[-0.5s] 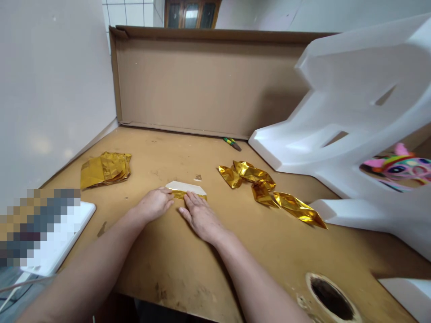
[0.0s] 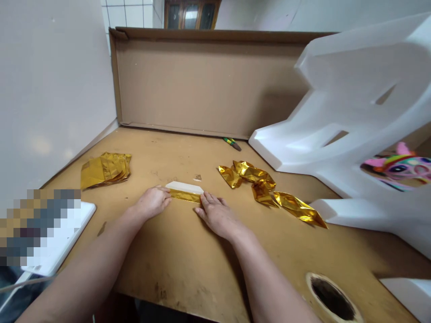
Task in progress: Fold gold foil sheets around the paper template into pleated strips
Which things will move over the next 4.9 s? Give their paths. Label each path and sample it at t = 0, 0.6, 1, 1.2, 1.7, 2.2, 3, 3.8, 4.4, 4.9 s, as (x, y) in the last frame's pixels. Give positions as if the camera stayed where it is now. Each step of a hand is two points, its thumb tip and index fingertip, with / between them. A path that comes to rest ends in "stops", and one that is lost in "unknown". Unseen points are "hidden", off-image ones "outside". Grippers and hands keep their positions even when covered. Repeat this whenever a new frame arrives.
left hand: (170, 198)/(171, 202) (170, 194)/(168, 196) (165, 190)/(168, 186) (165, 191)/(170, 184) (167, 198)/(171, 193) (171, 195)/(175, 196) (176, 200)/(181, 201) (174, 197)/(176, 195) (171, 197)/(173, 191) (168, 195)/(171, 189)
right hand: (195, 207)/(198, 196) (197, 198)/(199, 203) (203, 197)/(201, 195) (204, 196)/(201, 190) (210, 195)/(203, 193) (206, 199)/(196, 190) (181, 203)/(181, 205) (182, 204)/(182, 204) (178, 215)/(177, 208) (181, 216)/(180, 216)

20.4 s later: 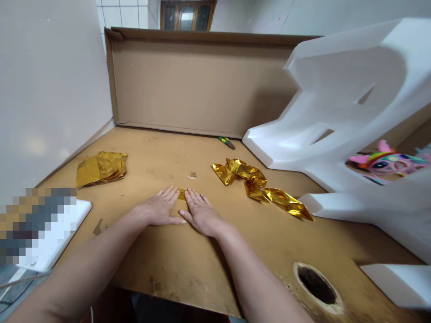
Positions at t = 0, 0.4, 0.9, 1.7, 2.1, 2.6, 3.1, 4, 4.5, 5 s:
left hand: (186, 221)/(178, 192) (182, 216)/(176, 191) (169, 198)/(174, 193) (169, 191)/(169, 194) (168, 187)/(168, 191) (166, 186)/(168, 191) (167, 189)/(170, 193) (169, 191)/(171, 194) stops
right hand: (177, 208)/(183, 192) (185, 207)/(186, 192) (195, 204)/(190, 199) (191, 196)/(188, 199) (194, 193)/(191, 198) (193, 193)/(190, 197) (194, 196)/(187, 197) (191, 196)/(186, 196) (193, 193)/(189, 197) (192, 194)/(190, 198)

